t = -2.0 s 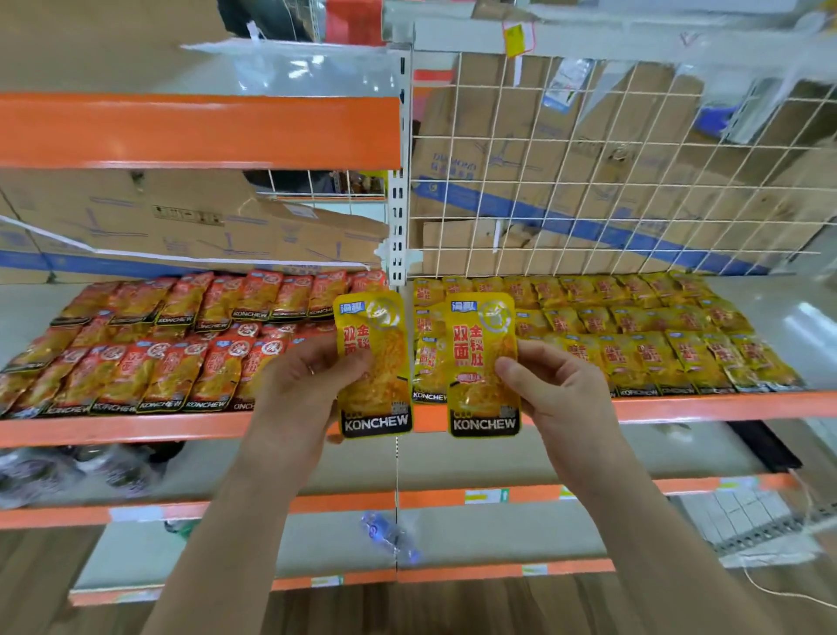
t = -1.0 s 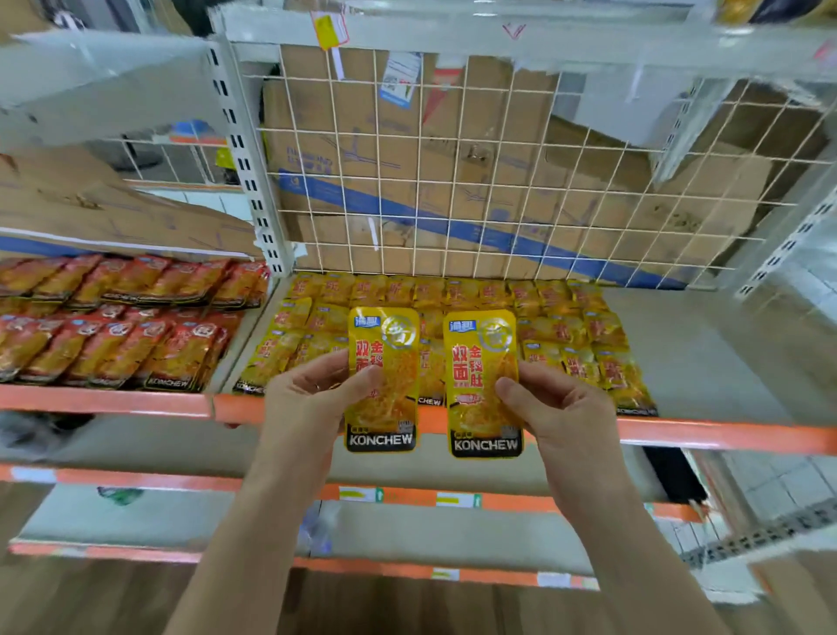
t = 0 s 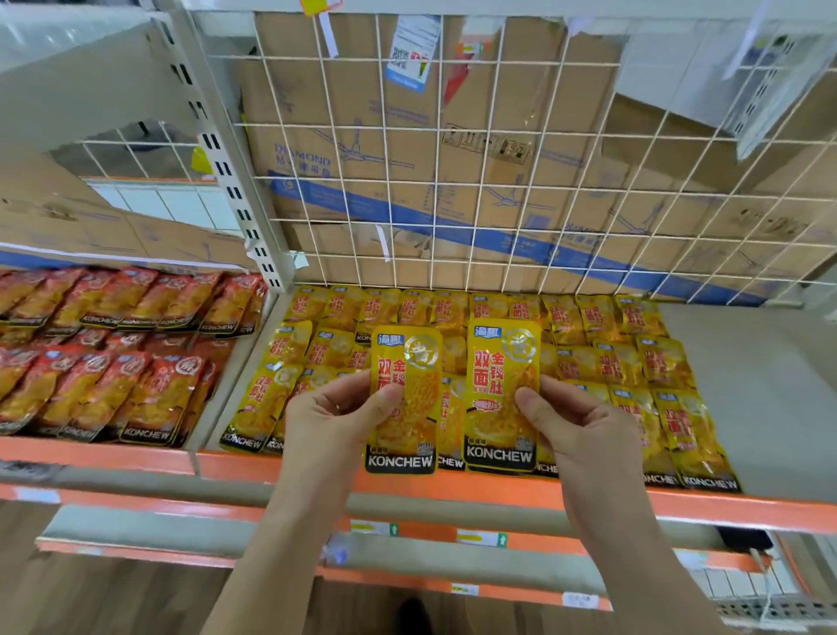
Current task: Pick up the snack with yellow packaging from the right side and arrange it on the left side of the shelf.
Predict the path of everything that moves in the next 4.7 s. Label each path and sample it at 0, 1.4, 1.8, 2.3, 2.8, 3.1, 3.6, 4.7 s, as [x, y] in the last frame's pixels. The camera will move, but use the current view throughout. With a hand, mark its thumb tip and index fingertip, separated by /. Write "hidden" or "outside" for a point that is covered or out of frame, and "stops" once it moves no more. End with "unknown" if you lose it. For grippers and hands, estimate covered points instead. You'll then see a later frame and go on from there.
yellow KONCHEW snack packet: [404, 399] [380, 317] [317, 300] [302, 300] stops
yellow KONCHEW snack packet: [502, 394] [435, 314] [368, 300] [342, 310] stops
left hand: [402, 391]/[403, 372] [375, 302]/[364, 300] [313, 287]/[306, 285] [301, 284]/[296, 287] [307, 284]/[295, 301] [302, 289]/[287, 301] [307, 313]/[291, 300] [284, 372]/[273, 360]
right hand: [512, 394]/[530, 375] [444, 304]/[453, 295] [377, 292]/[376, 285] [349, 293]/[357, 272] [349, 298]/[341, 296] [339, 303]/[346, 298] [315, 333]/[328, 294] [308, 370]/[326, 323]

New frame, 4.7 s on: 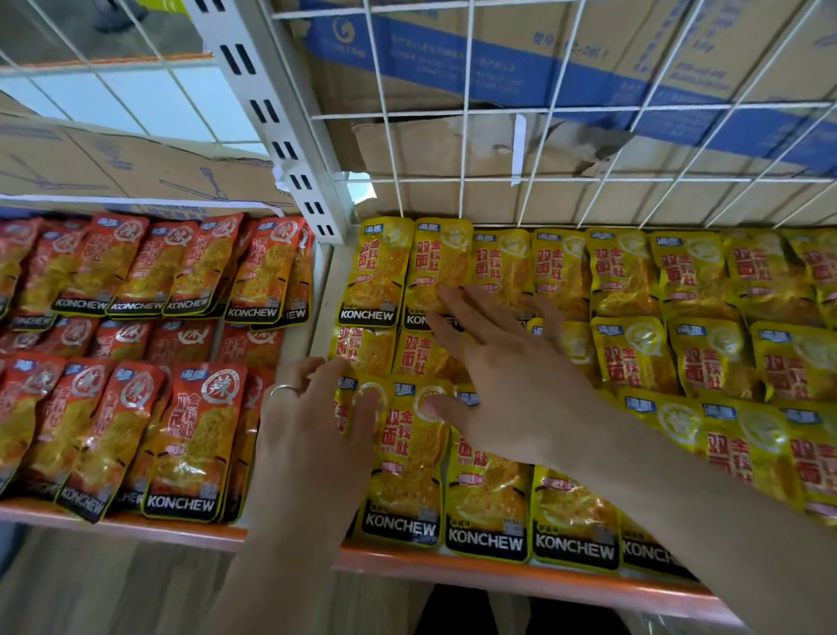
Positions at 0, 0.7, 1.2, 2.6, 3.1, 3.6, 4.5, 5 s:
left hand: [371, 393]/[347, 366] [438, 433]/[407, 376] [490, 469]/[456, 403] outside outside outside outside outside
right hand: [414, 396]/[425, 304] [453, 406]/[450, 318] [527, 424]/[515, 338] outside outside outside outside outside

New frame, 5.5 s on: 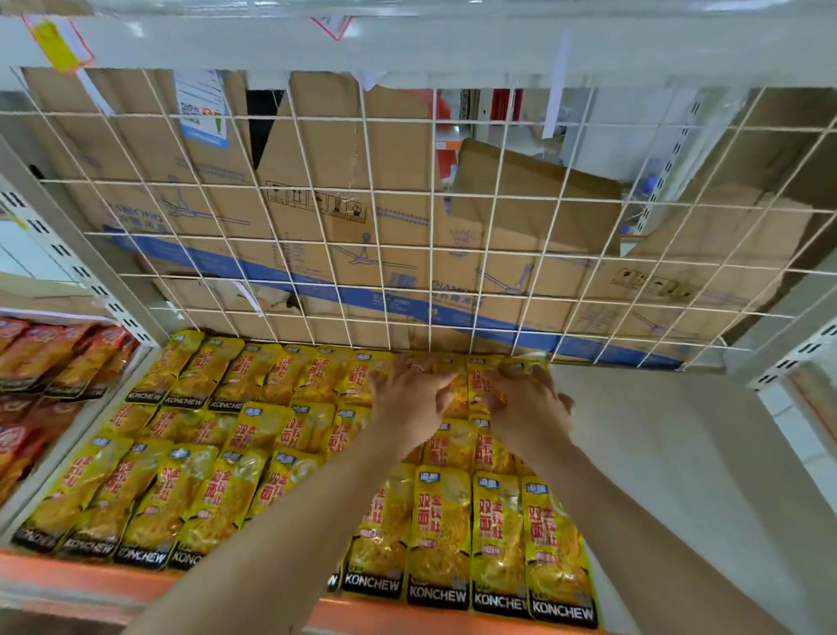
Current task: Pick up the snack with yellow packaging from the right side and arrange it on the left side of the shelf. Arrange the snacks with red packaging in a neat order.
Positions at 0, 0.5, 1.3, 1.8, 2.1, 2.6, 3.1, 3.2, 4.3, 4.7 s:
left hand: [451, 390]/[456, 366] [451, 492]/[448, 453] [288, 515]/[287, 456] [161, 522]/[179, 442] outside/[36, 457] outside outside outside [31, 400]/[75, 375] [34, 400]/[75, 375]
right hand: [487, 390]/[483, 365] [491, 485]/[498, 425] [293, 579]/[323, 508] [177, 528]/[228, 429] outside/[81, 458] outside outside outside [66, 412]/[104, 391] [68, 407]/[87, 391]

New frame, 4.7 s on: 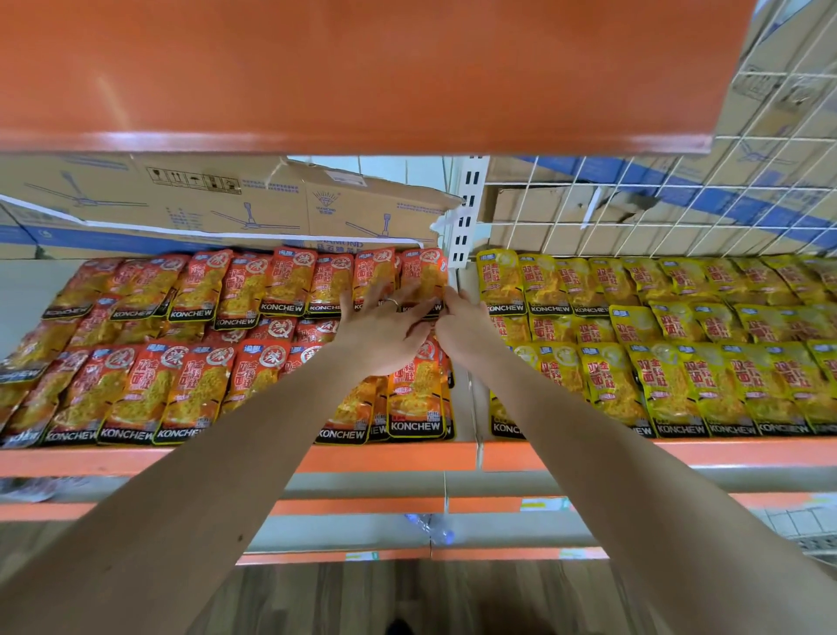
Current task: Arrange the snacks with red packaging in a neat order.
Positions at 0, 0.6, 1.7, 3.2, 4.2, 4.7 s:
left hand: [427, 316]/[435, 293] [357, 313]/[358, 288] [346, 393]/[343, 330] [195, 412]/[214, 346] [71, 415]/[81, 361] [56, 382]/[49, 336]
right hand: [455, 322]/[442, 310] [408, 302]/[427, 278] [364, 365]/[373, 308] [233, 412]/[259, 340] [94, 419]/[117, 353] [77, 426]/[87, 368]

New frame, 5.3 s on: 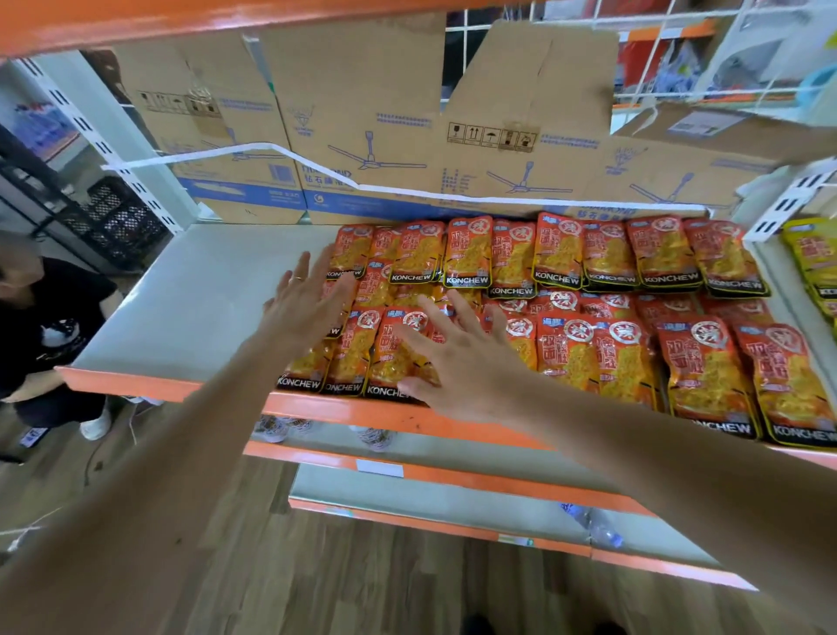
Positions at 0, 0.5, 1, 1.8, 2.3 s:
left hand: [350, 274]/[330, 245] [381, 253]/[368, 236] [381, 313]/[354, 279] [514, 384]/[490, 320] [675, 411]/[643, 331]
right hand: [396, 377]/[393, 316] [399, 357]/[416, 295] [417, 392]/[425, 320] [569, 404]/[576, 332] [732, 402]/[746, 329]

